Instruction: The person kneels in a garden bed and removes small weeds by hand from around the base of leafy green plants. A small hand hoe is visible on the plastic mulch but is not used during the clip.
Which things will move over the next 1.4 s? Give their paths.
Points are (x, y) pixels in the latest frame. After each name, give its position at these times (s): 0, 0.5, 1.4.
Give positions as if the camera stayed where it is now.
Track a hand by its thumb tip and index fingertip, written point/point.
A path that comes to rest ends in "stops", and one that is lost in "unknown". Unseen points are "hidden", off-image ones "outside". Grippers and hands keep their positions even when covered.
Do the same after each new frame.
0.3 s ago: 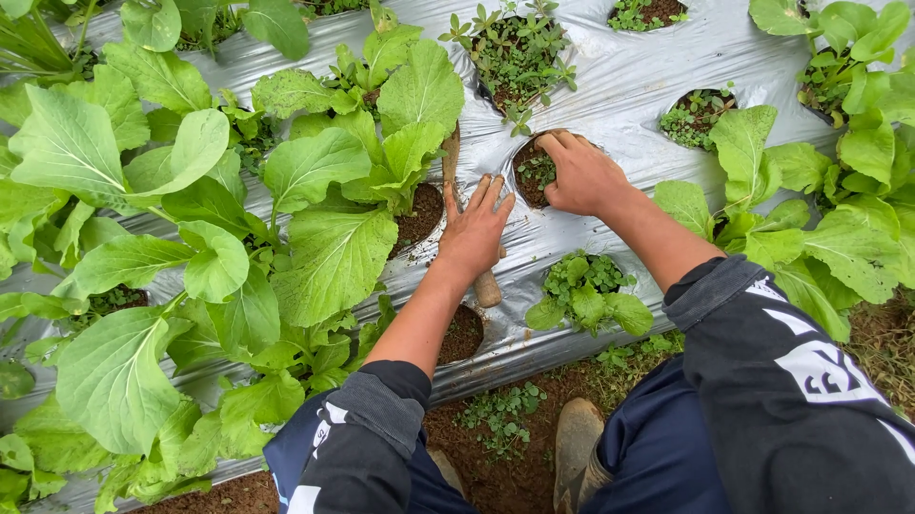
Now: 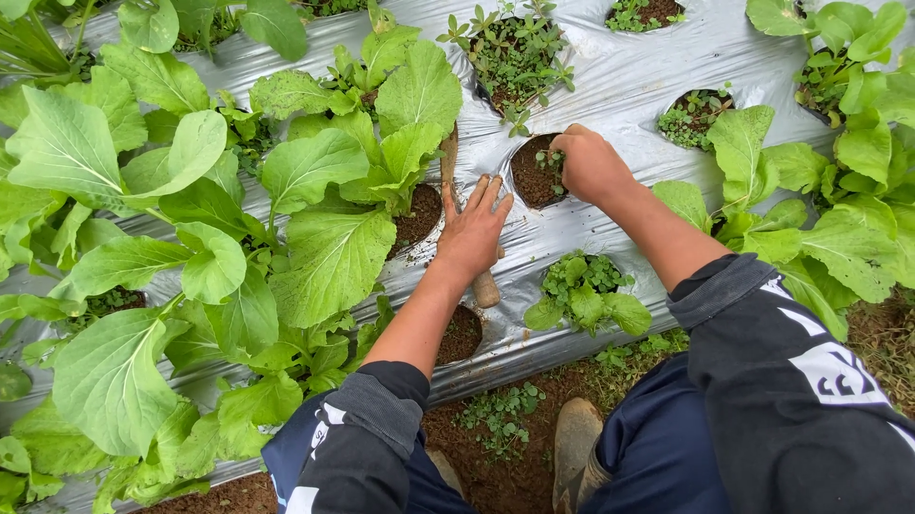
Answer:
small green weeds: (552, 163) (546, 174) (571, 183)
right hand: (573, 161)/(553, 154) (562, 188)/(547, 164) (557, 196)/(557, 189)

